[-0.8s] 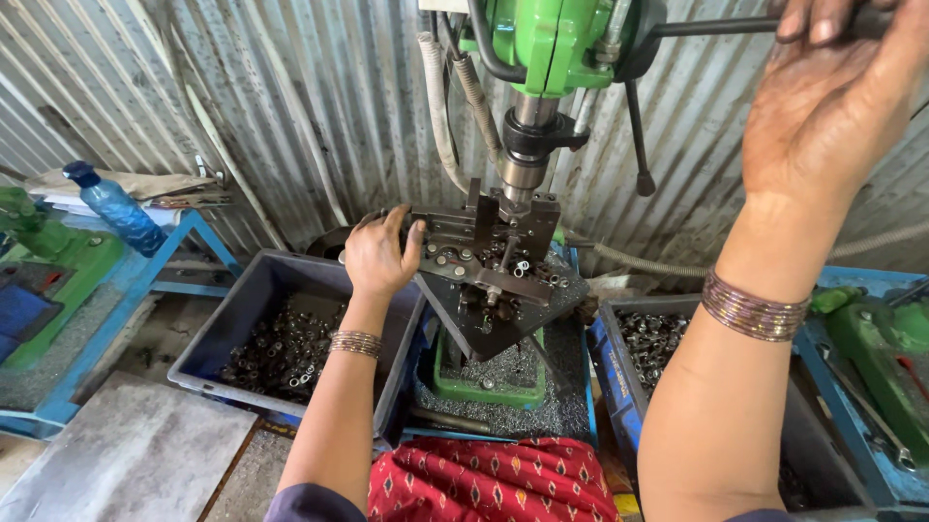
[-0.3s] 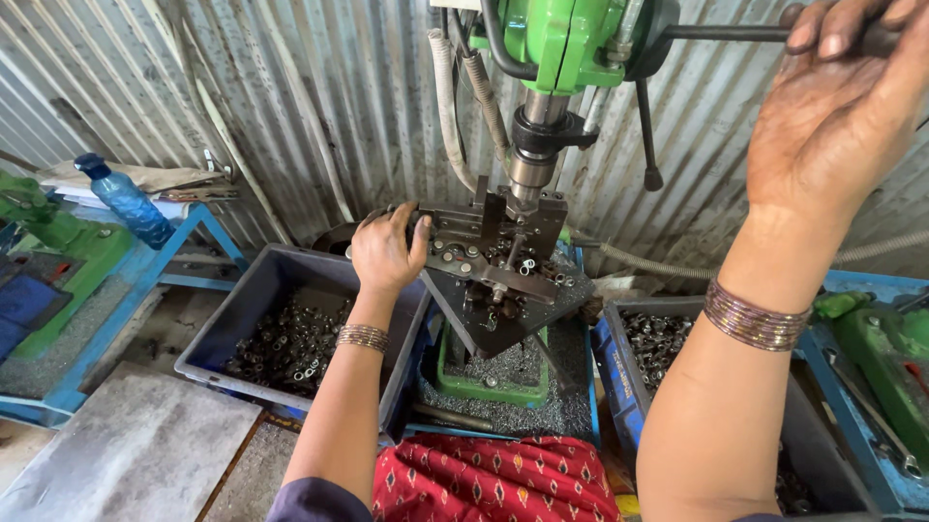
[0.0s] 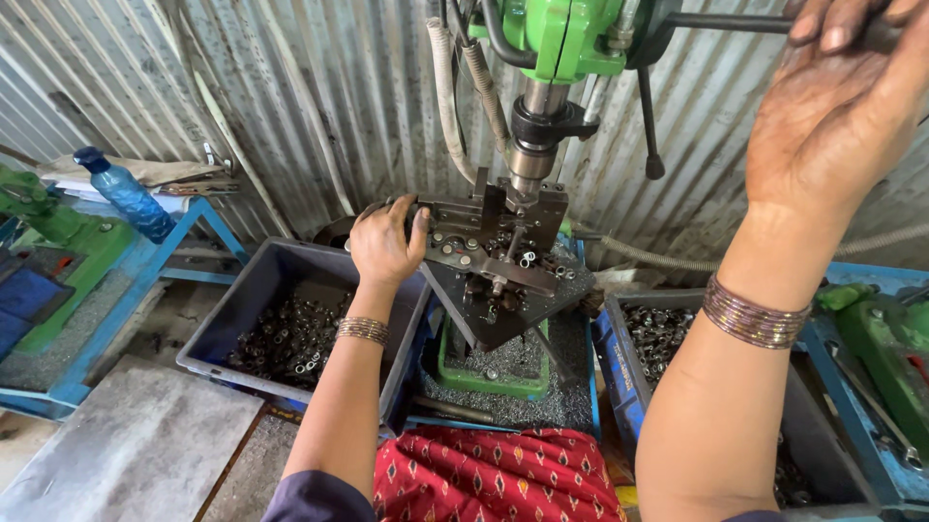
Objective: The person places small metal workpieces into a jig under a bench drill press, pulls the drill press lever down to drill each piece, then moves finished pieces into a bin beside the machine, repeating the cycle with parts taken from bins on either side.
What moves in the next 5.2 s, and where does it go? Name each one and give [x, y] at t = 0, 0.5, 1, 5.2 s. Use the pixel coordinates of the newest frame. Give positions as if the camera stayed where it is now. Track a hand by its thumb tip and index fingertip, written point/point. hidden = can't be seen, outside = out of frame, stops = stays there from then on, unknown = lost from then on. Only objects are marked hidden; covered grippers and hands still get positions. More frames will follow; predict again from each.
black drill press feed lever: [752, 23] [749, 30] [744, 33] [703, 4]
right hand: [889, 41]/[830, 92] [894, 55]/[831, 102] [893, 66]/[826, 111] outside

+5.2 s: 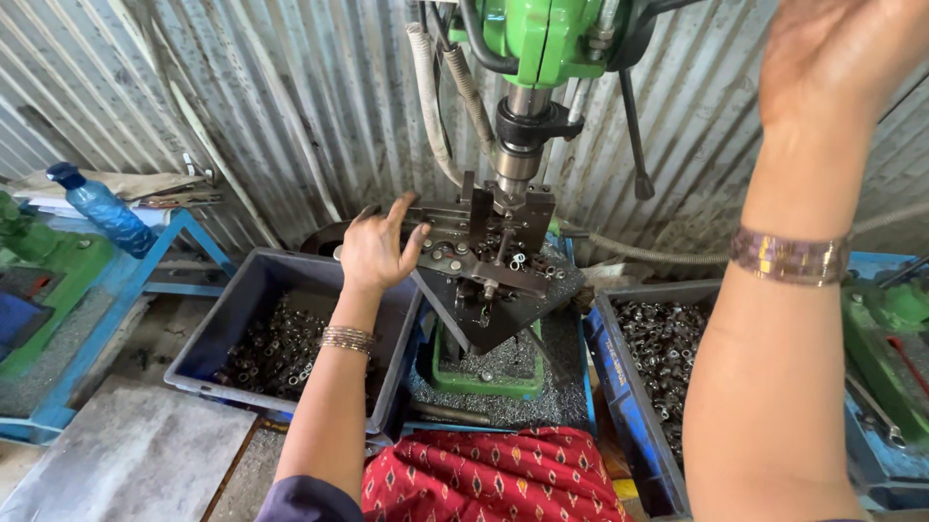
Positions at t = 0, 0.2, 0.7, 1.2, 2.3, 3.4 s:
black drill press feed lever: [679, 3] [673, 13] [675, 16] hidden [718, 24] [724, 41]
right hand: outside outside [884, 23]/[829, 7] [881, 37]/[824, 28] [877, 57]/[817, 70] [872, 72]/[809, 103]

